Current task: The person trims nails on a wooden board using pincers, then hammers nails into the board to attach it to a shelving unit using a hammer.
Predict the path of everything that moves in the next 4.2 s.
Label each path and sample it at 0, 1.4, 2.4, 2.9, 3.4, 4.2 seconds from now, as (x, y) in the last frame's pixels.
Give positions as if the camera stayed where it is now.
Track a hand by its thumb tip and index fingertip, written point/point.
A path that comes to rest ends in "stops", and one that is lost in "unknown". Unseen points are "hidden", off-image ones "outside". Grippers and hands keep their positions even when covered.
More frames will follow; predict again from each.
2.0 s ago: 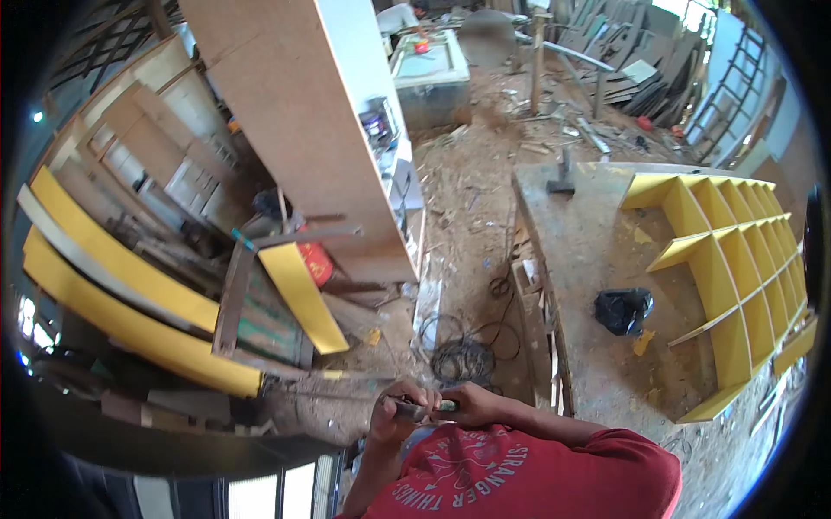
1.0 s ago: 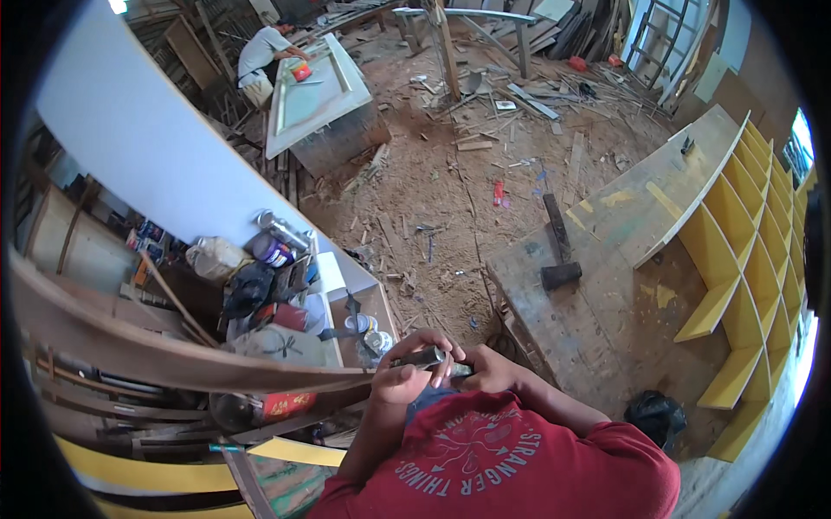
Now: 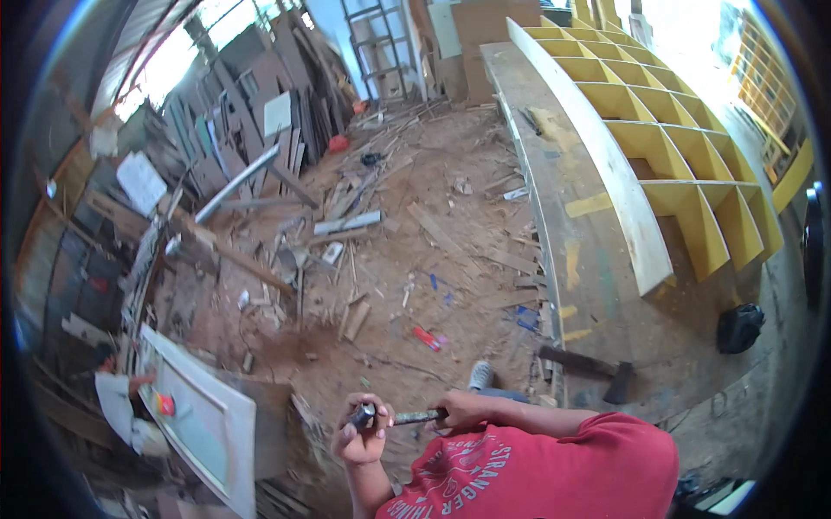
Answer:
metal claw hammer: (403, 418) (404, 92) (462, 82) (444, 133) (472, 207) (523, 482)
black long-handled pincers: (530, 121) (530, 121) (489, 90) (432, 119) (455, 172) (485, 495)
left hand: (344, 432)/(365, 399) (389, 83)/(405, 87) (462, 84)/(472, 87) (460, 132)/(455, 152) (479, 221)/(484, 250) (500, 500)/(507, 497)
right hand: (428, 430)/(431, 421) (520, 132)/(534, 128) (484, 99)/(488, 104) (443, 129)/(452, 126) (401, 180)/(455, 214) (480, 481)/(478, 476)

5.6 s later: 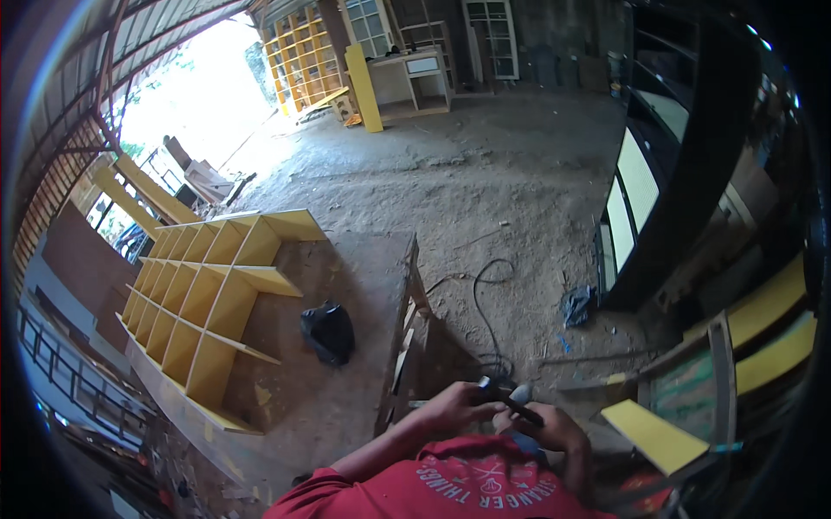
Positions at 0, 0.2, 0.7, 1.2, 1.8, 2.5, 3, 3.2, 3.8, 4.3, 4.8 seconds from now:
metal claw hammer: (475, 401) (477, 324) (480, 208) (441, 152) (374, 152) (294, 163) (283, 197) (290, 208) (290, 225) stops
black long-handled pincers: (512, 404) (502, 325) (502, 213) (458, 154) (382, 151) (301, 161) (272, 199) (277, 216) stops
left hand: (502, 412)/(505, 400) (501, 315)/(500, 316) (496, 199)/(497, 204) (450, 143)/(450, 146) (379, 143)/(376, 148) (296, 155)/(294, 158) (277, 193)/(279, 202) (281, 205)/(286, 216) (280, 220)/(286, 232) stops
right hand: (513, 427)/(517, 420) (511, 345)/(515, 342) (509, 223)/(513, 224) (462, 158)/(464, 163) (391, 145)/(391, 149) (307, 156)/(308, 161) (278, 190)/(271, 201) (282, 206)/(277, 219) (283, 204)/(280, 217) (280, 205)/(285, 219) (282, 210)/(285, 222)

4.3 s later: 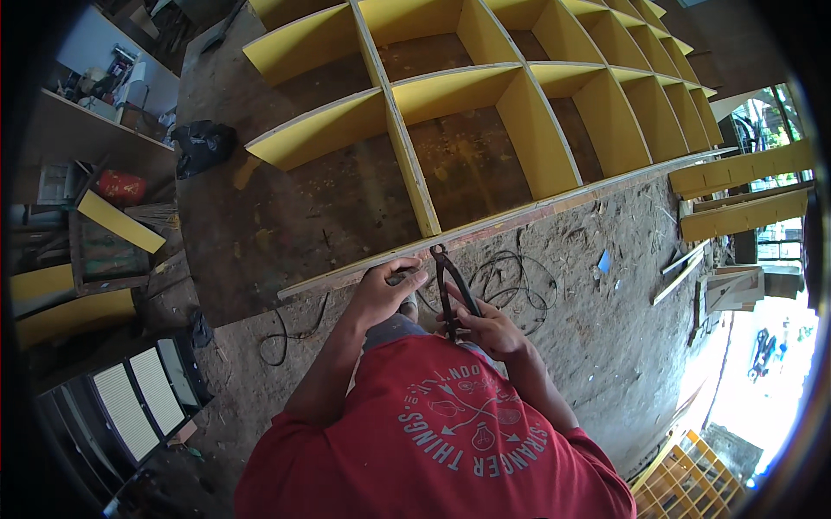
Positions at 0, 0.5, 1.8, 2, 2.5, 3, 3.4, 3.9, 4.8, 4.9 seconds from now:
black long-handled pincers: (451, 287) (450, 286) (464, 271) (472, 274) (451, 285) (451, 281) (454, 280) (454, 282) (465, 273) (463, 275)
right hand: (461, 309)/(450, 288) (459, 304)/(448, 282) (465, 299)/(465, 298) (477, 300)/(471, 294) (455, 306)/(445, 302) (455, 300)/(448, 306) (456, 298)/(454, 304) (454, 299)/(450, 305) (471, 291)/(465, 291) (466, 295)/(461, 296)

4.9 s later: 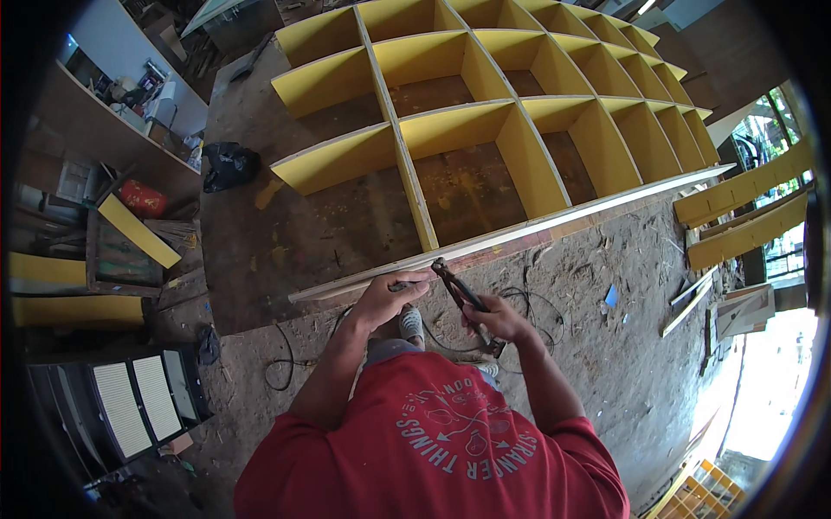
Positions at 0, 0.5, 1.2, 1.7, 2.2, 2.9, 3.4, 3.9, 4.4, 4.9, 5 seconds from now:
metal claw hammer: (399, 287) (400, 287) (400, 288) (401, 286) (400, 285) (404, 283) (399, 284) (400, 285) (397, 289) (400, 305) (389, 318)
black long-handled pincers: (462, 295) (453, 300) (462, 293) (453, 297) (458, 293) (458, 289) (453, 296) (456, 293) (468, 307) (463, 330) (455, 336)
left hand: (425, 287)/(429, 280) (428, 287)/(432, 279) (428, 287)/(432, 281) (429, 285)/(430, 279) (428, 284)/(428, 279) (432, 284)/(433, 278) (427, 284)/(429, 280) (428, 282)/(429, 280) (424, 288)/(427, 282) (427, 300)/(430, 297) (414, 308)/(416, 303)
right hand: (464, 313)/(460, 315) (454, 317)/(446, 301) (467, 307)/(459, 298) (455, 312)/(449, 321) (464, 309)/(453, 293) (464, 304)/(455, 296) (457, 311)/(453, 310) (460, 309)/(454, 299) (475, 320)/(482, 318) (469, 347)/(467, 330) (462, 354)/(458, 335)

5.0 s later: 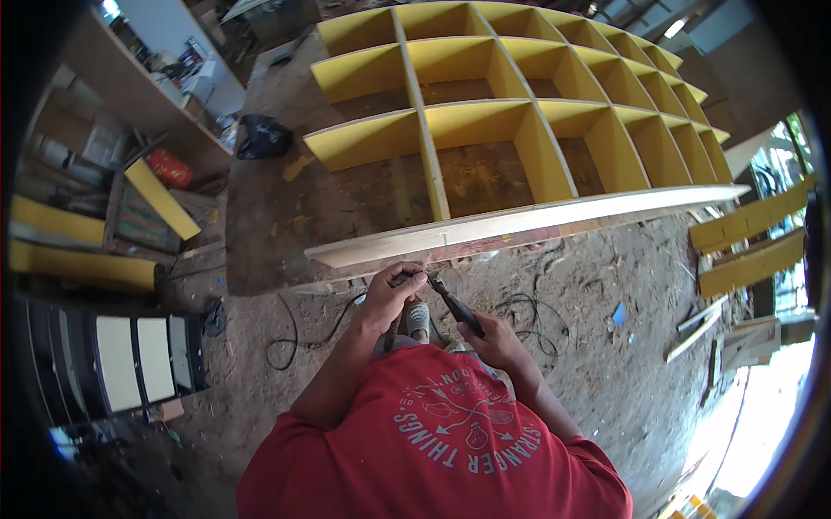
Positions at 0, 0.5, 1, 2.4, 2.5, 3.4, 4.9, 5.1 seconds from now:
metal claw hammer: (399, 282) (324, 359) (293, 298) (491, 289) (489, 292) (481, 274) (495, 298) (486, 273)
black long-handled pincers: (458, 308) (350, 318) (290, 245) (306, 244) stops
left hand: (423, 275)/(426, 272) (297, 321)/(299, 316) (270, 259)/(273, 257) (408, 196)/(410, 190) (407, 198)/(411, 199) (452, 205)/(413, 213) stops
right hand: (463, 327)/(462, 310) (368, 340)/(357, 311) (299, 278)/(302, 284) (512, 300)/(508, 287) (510, 299)/(504, 286) (507, 278)/(494, 275) (518, 290)/(508, 290) (510, 271)/(499, 268)

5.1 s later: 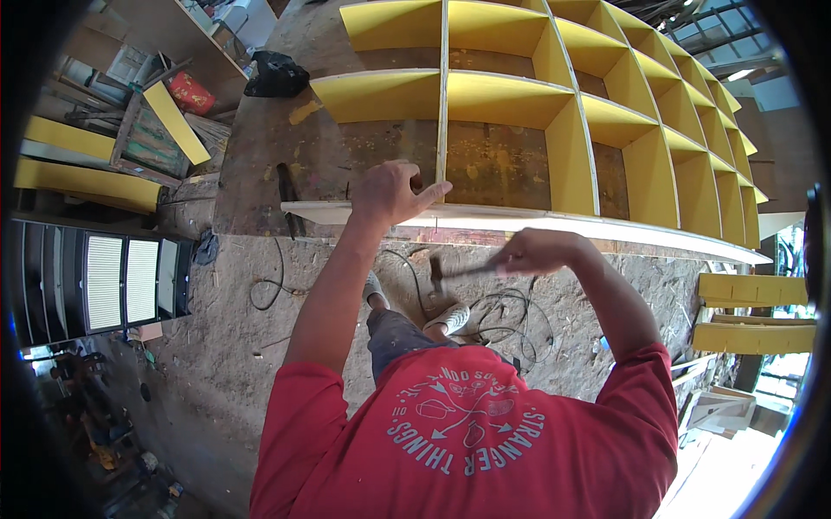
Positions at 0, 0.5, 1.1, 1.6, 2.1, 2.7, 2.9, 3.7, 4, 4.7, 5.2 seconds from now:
metal claw hammer: (473, 270) (481, 282) (419, 302) (382, 274) (374, 263) (378, 295) (383, 257) (380, 305) (384, 286) (386, 293) (385, 245)
left hand: (449, 191)/(409, 188) (439, 186)/(415, 180) (413, 219)/(459, 190) (411, 217)/(457, 192) (413, 215)/(452, 200) (420, 216)/(460, 201) (418, 211)/(458, 196) (417, 218)/(456, 202) stops
right hand: (499, 275)/(488, 267) (497, 316)/(494, 291) (421, 306)/(411, 291) (384, 271)/(374, 261) (377, 264)/(368, 254) (388, 282)/(383, 272) (384, 247)/(373, 240) (390, 290)/(383, 278) (391, 271)/(382, 261) (393, 293)/(390, 277) (385, 242)/(376, 243)

